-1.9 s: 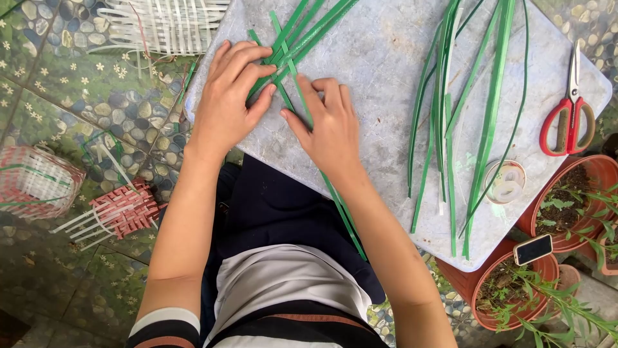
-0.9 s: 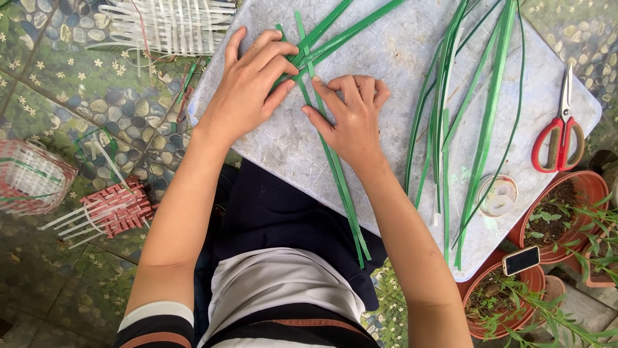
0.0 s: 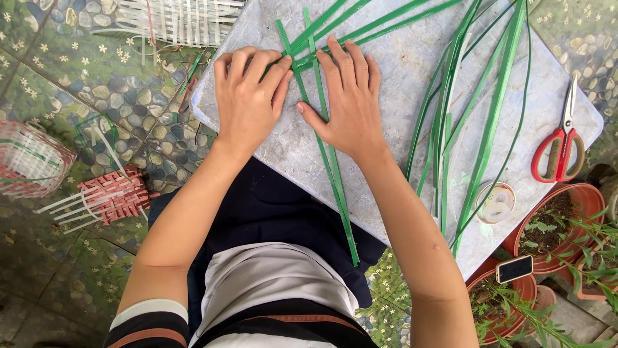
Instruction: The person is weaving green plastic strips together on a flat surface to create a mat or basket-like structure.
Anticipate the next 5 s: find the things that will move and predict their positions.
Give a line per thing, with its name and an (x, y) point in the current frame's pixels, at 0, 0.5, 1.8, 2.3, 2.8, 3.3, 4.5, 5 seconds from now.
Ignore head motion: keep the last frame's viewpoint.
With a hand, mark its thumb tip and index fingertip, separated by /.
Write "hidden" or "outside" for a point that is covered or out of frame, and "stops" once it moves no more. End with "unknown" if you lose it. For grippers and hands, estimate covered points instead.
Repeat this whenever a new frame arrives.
left hand: (289, 66)/(288, 61) (290, 70)/(290, 70) (282, 80)/(268, 56) (277, 70)/(274, 68) (281, 71)/(275, 67) (277, 75)/(273, 66) (287, 77)/(284, 63) (283, 75)/(284, 71)
right hand: (295, 102)/(318, 55) (284, 108)/(315, 22) (288, 108)/(307, 45) (290, 107)/(322, 55) (299, 88)/(320, 57) (333, 53)/(322, 48) (473, 124)/(471, 118) (319, 198)/(334, 172)

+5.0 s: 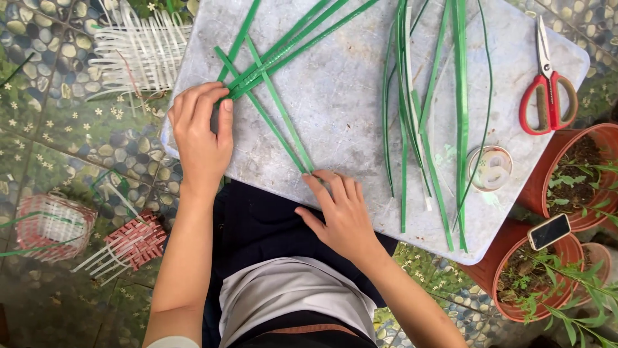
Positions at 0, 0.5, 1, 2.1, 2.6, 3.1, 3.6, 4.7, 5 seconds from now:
woven green plastic strips: (257, 73) (259, 75) (262, 70) (264, 69) (261, 62) (260, 61) (262, 50) (264, 60) (267, 57)
left hand: (227, 99)/(229, 95) (222, 75)/(227, 69) (219, 80)/(231, 78) (247, 84)/(255, 66) (243, 82)/(249, 60) (244, 82)/(249, 59) (247, 72)/(252, 51) (247, 73)/(255, 57) (251, 73)/(257, 55)
right hand: (299, 206)/(304, 177) (323, 191)/(312, 168) (315, 191)/(305, 173) (313, 183)/(314, 165) (329, 167)/(315, 147) (301, 187)/(311, 151) (313, 167)/(325, 131) (303, 175)/(315, 135) (317, 174)/(334, 130)

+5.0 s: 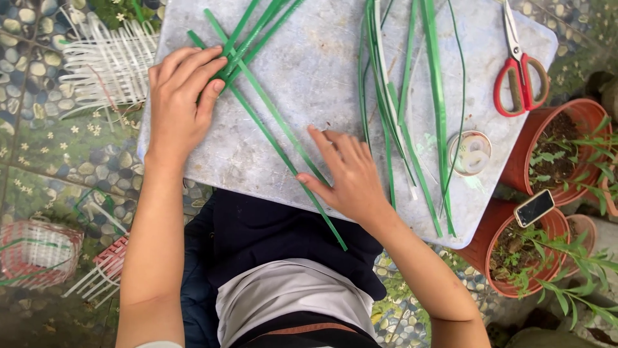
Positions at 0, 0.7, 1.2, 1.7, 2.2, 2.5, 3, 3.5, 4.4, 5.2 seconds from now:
green plastic strip: hidden (389, 88) (445, 86) (342, 145) (342, 167) (341, 165) (329, 152) (330, 142) (326, 139) (328, 129)
left hand: (221, 79)/(227, 61) (225, 81)/(226, 64) (224, 82)/(224, 63) (226, 85)/(226, 68) (225, 85)/(234, 71) (223, 84)/(235, 70) (206, 90)/(238, 64) (217, 90)/(239, 69) stops
right hand: (298, 175)/(311, 130) (393, 106)/(394, 108) (445, 98)/(445, 99) (360, 171)/(346, 148) (347, 182)/(336, 153) (337, 172)/(328, 145) (327, 158)/(321, 111) (307, 78)/(296, 74) (311, 79)/(299, 70) (303, 63)/(298, 61)

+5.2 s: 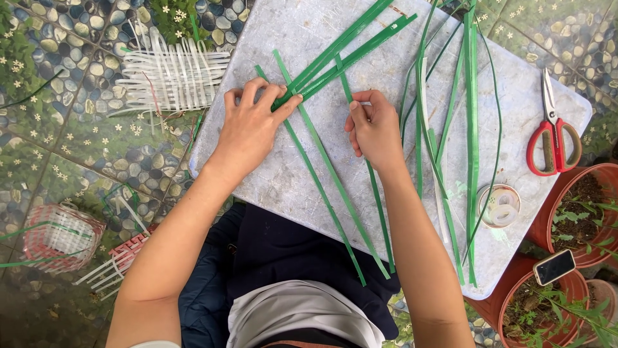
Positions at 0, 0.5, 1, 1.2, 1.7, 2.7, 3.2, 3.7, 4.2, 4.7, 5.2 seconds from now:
green plastic strip: (369, 164) (373, 164) (377, 157) (371, 150) (357, 156) (352, 155) (348, 154) (352, 150) (345, 155) (339, 158) (340, 158)
right hand: (355, 103)/(350, 100) (358, 104)/(350, 100) (357, 93)/(348, 90) (348, 87)/(350, 81) (331, 114)/(323, 104) (333, 122)/(328, 107) (332, 121)/(323, 104) (341, 127)/(332, 103) (335, 130)/(323, 109) (278, 160)/(315, 110) (293, 148)/(314, 112)

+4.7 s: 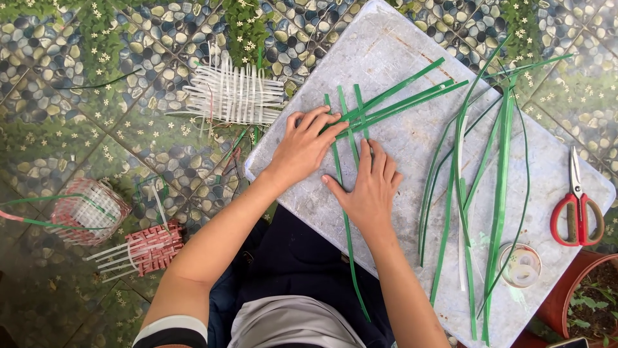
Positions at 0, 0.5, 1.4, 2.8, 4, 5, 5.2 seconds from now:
woven green plastic strips: (351, 122) (352, 120) (353, 120) (355, 119) (347, 126) (340, 127) (340, 128)
green plastic strip: (377, 186) (378, 186) (373, 184) (380, 166) (375, 201) (361, 186) (362, 185)
left hand: (332, 139)/(346, 127) (330, 139)/(345, 129) (349, 158)/(347, 126) (339, 137)/(345, 114) (329, 143)/(333, 117) (321, 143)/(318, 138) (320, 142)/(321, 138)
right hand: (322, 176)/(364, 141) (337, 169)/(363, 142) (366, 157)/(372, 139) (382, 128)/(364, 100) (372, 138)/(365, 115) (369, 134)/(364, 115) (374, 135)/(366, 118)

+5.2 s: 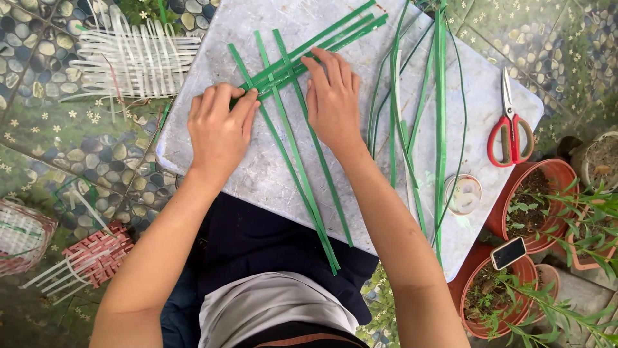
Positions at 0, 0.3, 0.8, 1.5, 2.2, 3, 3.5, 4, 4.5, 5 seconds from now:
woven green plastic strips: (275, 78) (277, 79) (277, 77) (280, 77) (280, 77) (273, 81) (273, 80) (277, 82) (289, 85) (288, 77)
green plastic strip: hidden hidden hidden hidden (460, 131) (526, 185) (530, 201) (422, 184) (408, 190) (423, 207)
left hand: (256, 99)/(256, 94) (256, 100)/(255, 95) (261, 100)/(258, 85) (263, 101)/(257, 84) (262, 100)/(257, 84) (254, 105)/(248, 86) (254, 105)/(248, 86) (258, 104)/(252, 87) (265, 107)/(257, 92) (263, 101)/(256, 87)
right hand: (316, 80)/(304, 61) (323, 80)/(308, 62) (398, 185)/(404, 179) (381, 200)/(386, 201) (449, 167)/(448, 166) (516, 205)/(505, 196) (521, 219)/(510, 211) (416, 207)/(422, 186) (406, 216)/(408, 194) (419, 237)/(422, 211)

